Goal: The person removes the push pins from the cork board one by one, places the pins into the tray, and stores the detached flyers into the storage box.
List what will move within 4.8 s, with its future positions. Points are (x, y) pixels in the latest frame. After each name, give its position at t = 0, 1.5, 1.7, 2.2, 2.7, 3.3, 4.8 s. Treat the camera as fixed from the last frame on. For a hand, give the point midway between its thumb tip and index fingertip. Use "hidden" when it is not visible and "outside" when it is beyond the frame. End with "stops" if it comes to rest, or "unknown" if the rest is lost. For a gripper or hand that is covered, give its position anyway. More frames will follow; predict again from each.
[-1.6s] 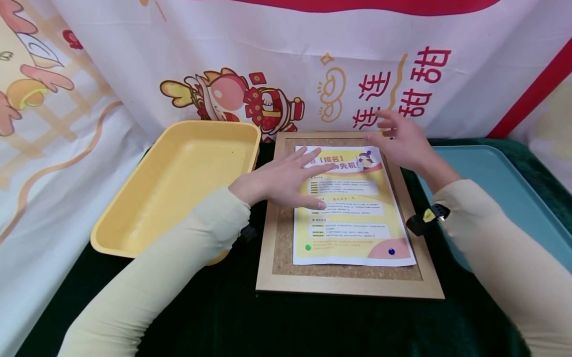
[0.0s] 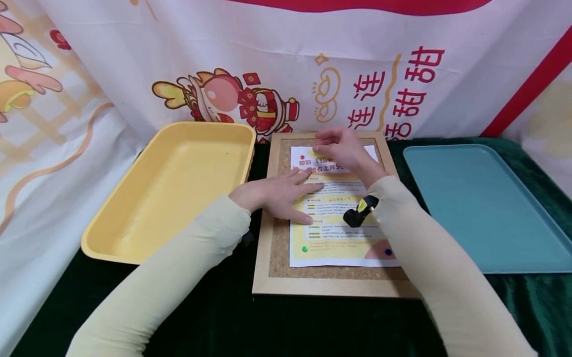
right hand: (311, 142) (300, 157) stops

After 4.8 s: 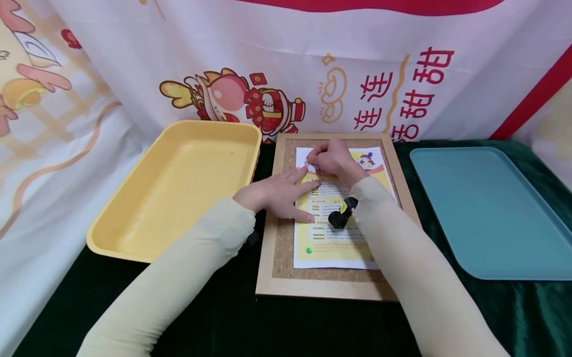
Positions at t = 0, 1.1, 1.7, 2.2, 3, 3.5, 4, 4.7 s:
red push pin: (307, 160) (312, 156) (313, 156) (314, 156) (328, 155) (347, 152) (364, 154) (382, 154)
right hand: (305, 159) (309, 158) (310, 158) (311, 158) (324, 156) (342, 153) (359, 154) (378, 153)

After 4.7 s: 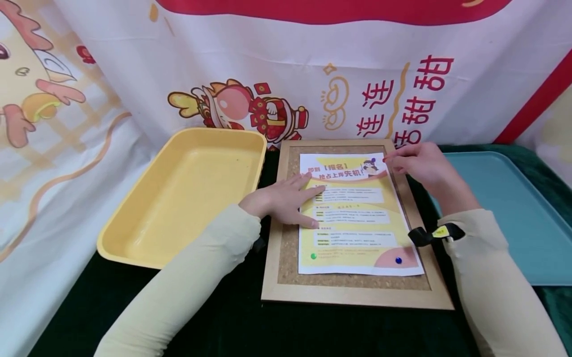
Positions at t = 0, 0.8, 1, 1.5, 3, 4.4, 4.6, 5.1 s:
red push pin: (384, 160) (398, 154) (401, 154) (409, 151) (439, 160) (446, 174) stops
right hand: (381, 159) (394, 150) (397, 150) (405, 147) (435, 155) (441, 171) stops

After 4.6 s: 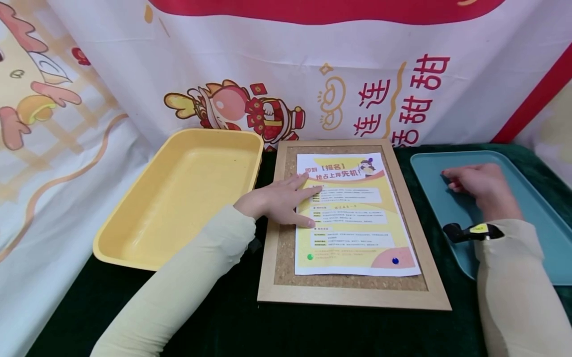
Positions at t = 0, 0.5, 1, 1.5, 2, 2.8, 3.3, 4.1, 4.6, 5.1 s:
right hand: (438, 171) (439, 172) (441, 171) (440, 171) (440, 171) (440, 171) (440, 170) (439, 165) (435, 157) (425, 152)

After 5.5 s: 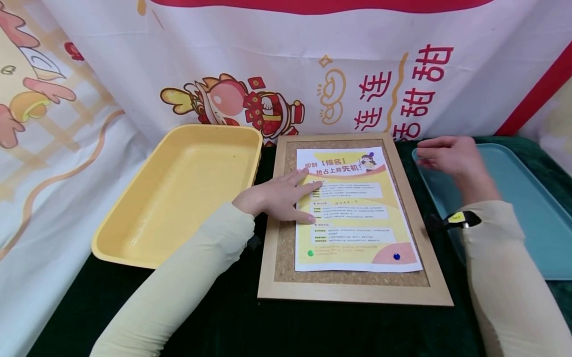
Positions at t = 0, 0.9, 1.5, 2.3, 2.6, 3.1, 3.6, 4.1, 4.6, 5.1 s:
right hand: (413, 145) (387, 147) (376, 154) (371, 154) (369, 153) (368, 154) (367, 155) (367, 156) (369, 158) (372, 159)

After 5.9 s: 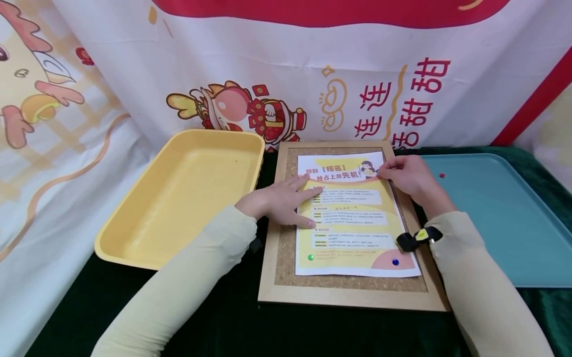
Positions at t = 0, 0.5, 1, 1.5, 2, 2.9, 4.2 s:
purple push pin: (376, 173) (378, 174) (388, 173) (407, 166) hidden hidden (445, 181)
right hand: (374, 171) (376, 173) (384, 170) (403, 162) (421, 161) (438, 168) (441, 178)

